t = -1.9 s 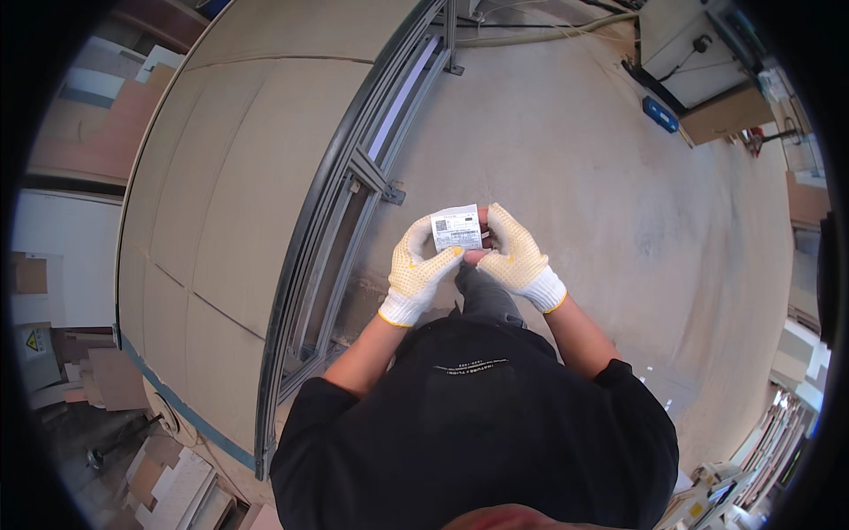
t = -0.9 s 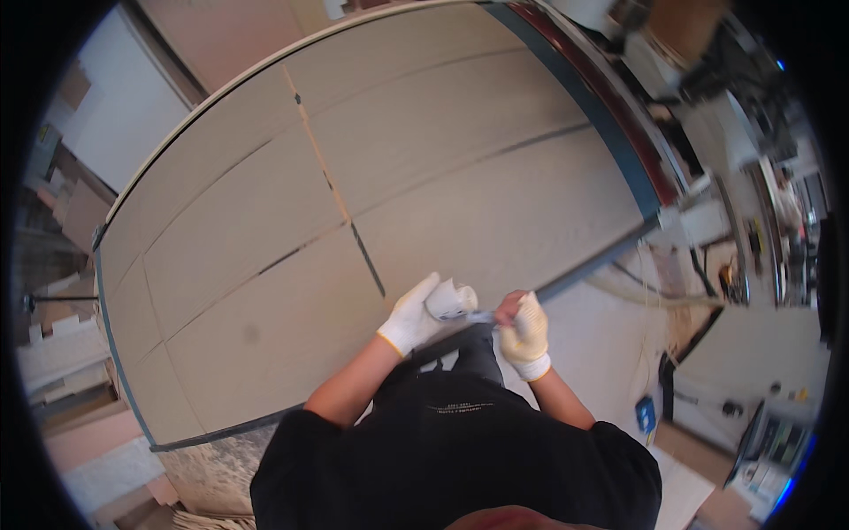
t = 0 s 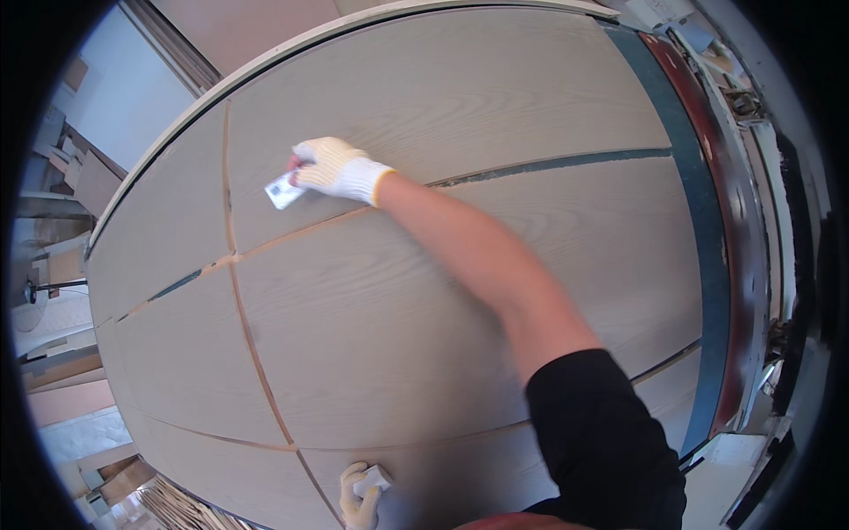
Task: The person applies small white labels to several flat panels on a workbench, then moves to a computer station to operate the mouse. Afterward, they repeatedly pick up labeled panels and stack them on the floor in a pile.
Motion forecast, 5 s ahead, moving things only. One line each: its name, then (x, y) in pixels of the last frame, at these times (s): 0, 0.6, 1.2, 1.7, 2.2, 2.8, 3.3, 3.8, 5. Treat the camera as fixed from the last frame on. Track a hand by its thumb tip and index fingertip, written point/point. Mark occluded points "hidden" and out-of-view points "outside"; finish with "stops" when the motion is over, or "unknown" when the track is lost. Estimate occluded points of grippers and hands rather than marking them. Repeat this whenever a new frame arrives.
roll of white labels: (373, 481) (363, 466) (390, 483) (391, 483) (416, 517) outside outside (199, 476) (184, 456)
small white label: (284, 191) (453, 108) stops
small white label: hidden hidden (394, 500) (501, 372) stops
small white label: hidden hidden hidden hidden hidden hidden hidden (187, 445) (152, 245)
left hand: (378, 492)/(366, 481) (343, 468)/(352, 453) (358, 468)/(384, 464) (369, 479)/(380, 461) (394, 501)/(414, 500) outside (241, 525)/(251, 519) (198, 484)/(203, 467) (181, 456)/(186, 452)
right hand: (296, 178)/(295, 171) (340, 324)/(330, 315) (425, 470)/(423, 467) (410, 456)/(405, 437) outside outside/(375, 521) outside (203, 430)/(206, 428) (166, 247)/(176, 226)

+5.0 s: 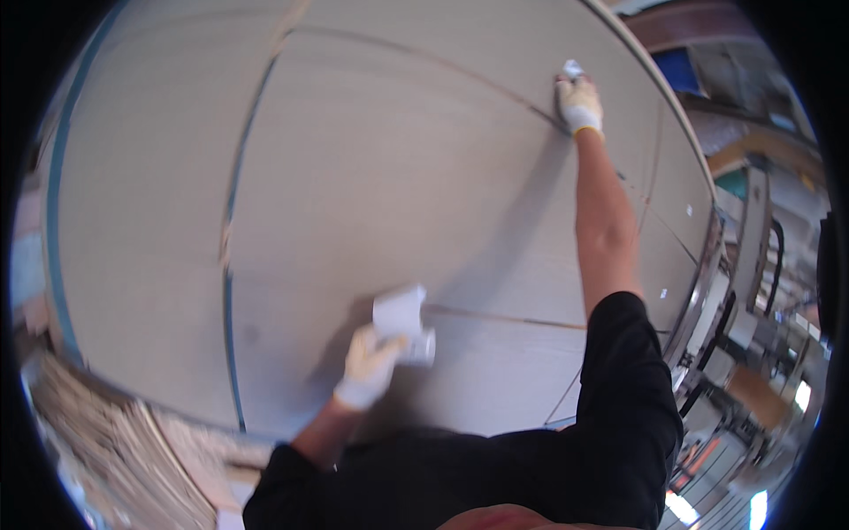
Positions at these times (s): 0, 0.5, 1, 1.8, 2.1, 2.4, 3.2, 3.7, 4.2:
roll of white labels: (411, 342) (391, 348) (370, 349) (352, 418) (292, 465) (242, 438) (123, 283) (103, 283) (97, 265)
small white label: hidden hidden hidden hidden hidden hidden (82, 269) (173, 28) outside
left hand: (405, 342)/(414, 333) (372, 317)/(386, 310) (335, 323)/(361, 309) (334, 388)/(354, 382) (281, 469)/(291, 449) (223, 438)/(232, 419) (110, 256)/(120, 259) (99, 265)/(119, 273) (89, 268)/(107, 251)
right hand: (552, 73)/(567, 72) (403, 342)/(403, 327) (506, 214)/(537, 205) (385, 423)/(386, 421) (428, 352)/(457, 342) (298, 408)/(297, 396) (109, 268)/(105, 267) (207, 18)/(207, 18) outside

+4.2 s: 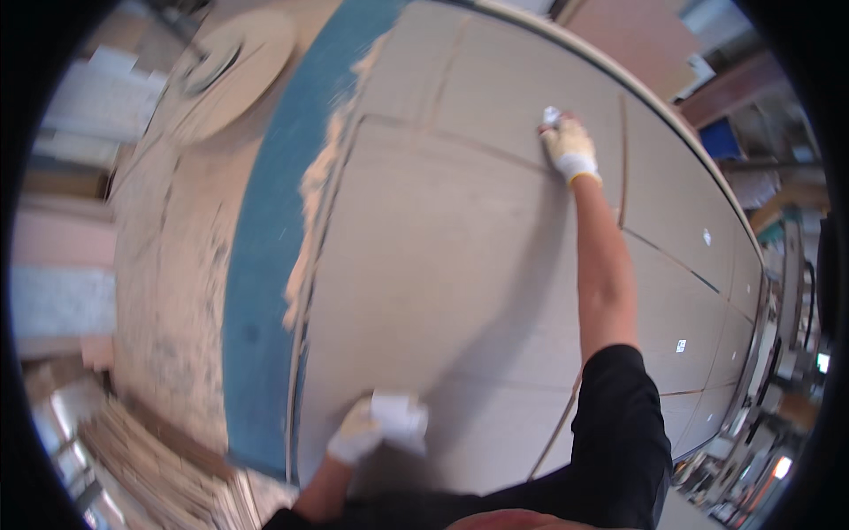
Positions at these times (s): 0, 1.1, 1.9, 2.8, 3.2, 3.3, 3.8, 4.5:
roll of white labels: (401, 420) (394, 443) (368, 487) outside outside outside outside outside
left hand: (397, 426)/(407, 403) (385, 438)/(397, 421) (356, 466)/(371, 459) outside/(400, 528) outside outside outside outside
right hand: (532, 126)/(551, 118) (501, 288)/(523, 279) (388, 489)/(389, 486) (375, 484)/(380, 465) outside outside outside outside

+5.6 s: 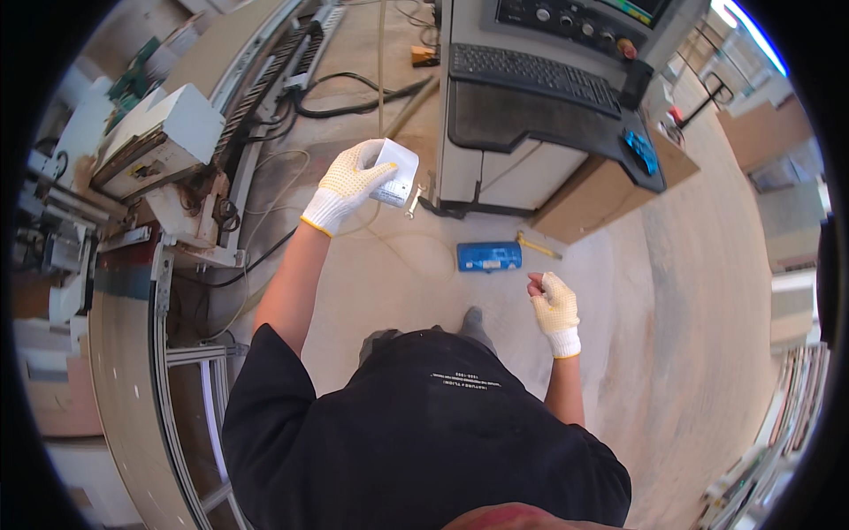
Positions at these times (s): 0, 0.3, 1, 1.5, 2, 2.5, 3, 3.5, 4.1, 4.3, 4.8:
roll of white labels: (394, 174) (406, 123) (452, 96) (469, 103) (487, 112) stops
left hand: (396, 170)/(392, 151) (409, 116)/(403, 103) (451, 92)/(439, 94) (505, 109)/(489, 94) (466, 150)/(455, 130) (463, 155)/(454, 140) (463, 157)/(453, 141) (460, 159)/(452, 142) stops
right hand: (530, 291)/(531, 278) (571, 236)/(571, 226) (643, 164)/(652, 151) (617, 154)/(624, 134) (615, 157)/(616, 139) (615, 158)/(618, 140) (615, 161)/(616, 143) (615, 162)/(616, 145) (615, 158)/(620, 136) (614, 158)/(618, 140) (612, 157)/(614, 141)

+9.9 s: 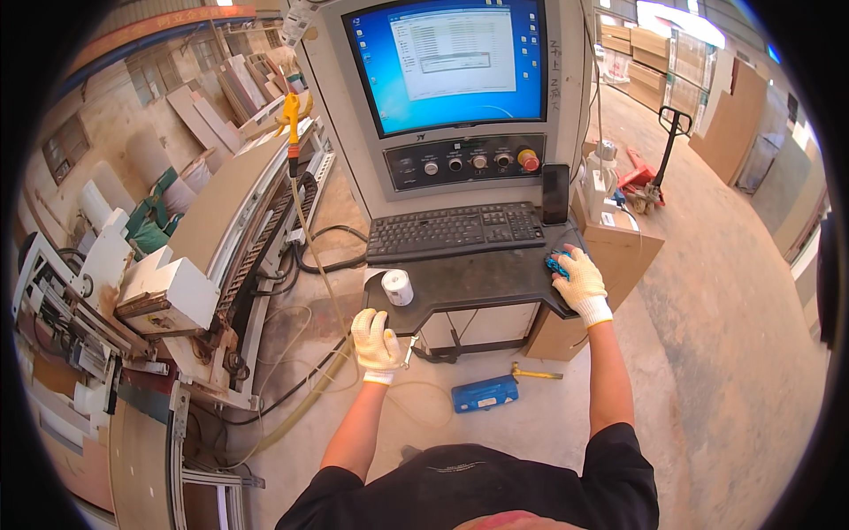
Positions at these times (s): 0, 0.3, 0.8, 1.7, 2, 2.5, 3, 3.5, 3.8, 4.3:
right hand: (557, 278)/(555, 257) (558, 278)/(556, 259) (559, 278)/(557, 255) (563, 280)/(561, 262) (564, 280)/(563, 261) (566, 280)/(564, 258) (565, 278)/(568, 251) (569, 274)/(570, 251) (578, 252)/(585, 229) (369, 503)/(362, 497)

